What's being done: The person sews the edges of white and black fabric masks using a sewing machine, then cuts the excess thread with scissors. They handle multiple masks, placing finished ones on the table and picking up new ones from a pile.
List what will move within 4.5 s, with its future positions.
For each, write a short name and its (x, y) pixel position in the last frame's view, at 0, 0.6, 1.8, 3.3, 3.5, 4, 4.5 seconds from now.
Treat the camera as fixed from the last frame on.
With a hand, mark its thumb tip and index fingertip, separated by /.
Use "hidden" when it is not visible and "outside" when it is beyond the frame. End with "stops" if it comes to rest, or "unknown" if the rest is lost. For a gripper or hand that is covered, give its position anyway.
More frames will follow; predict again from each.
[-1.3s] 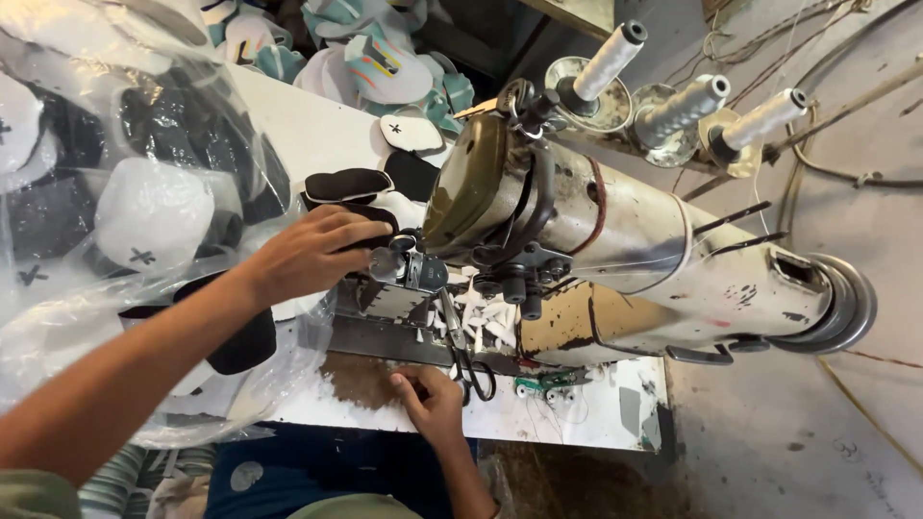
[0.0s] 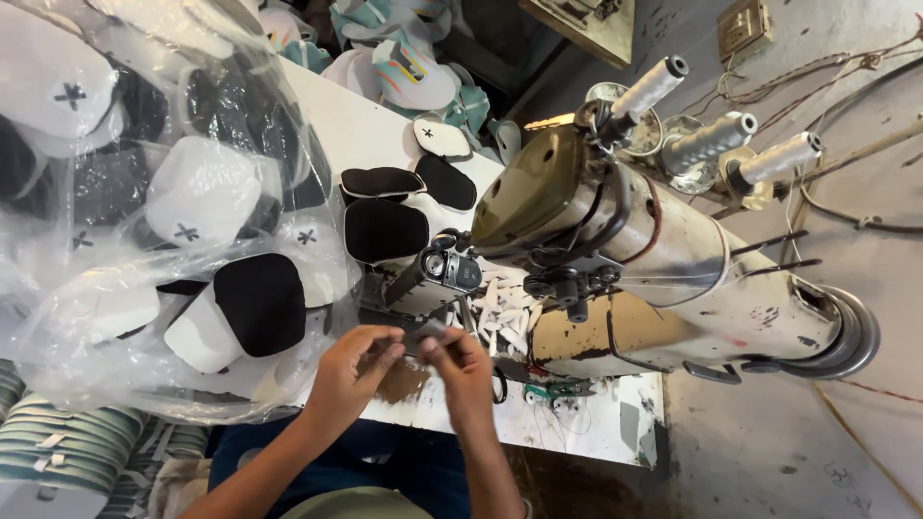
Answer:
small metal bobbin cover: (430, 333) (465, 270) hidden hidden (431, 351) stops
white sewing thread end: hidden hidden hidden hidden (422, 263) (396, 227) (393, 252)
left hand: (398, 352)/(397, 336) (374, 362)/(374, 349) (417, 278)/(420, 251) (436, 300)/(419, 266) (409, 264)/(420, 255) (368, 207)/(371, 211) (361, 241)/(359, 244)
right hand: (433, 342)/(432, 335) (463, 279)/(465, 269) (445, 281)/(451, 268) (422, 354)/(426, 347) (438, 376)/(438, 373) (431, 385)/(427, 380) (437, 387)/(431, 384)

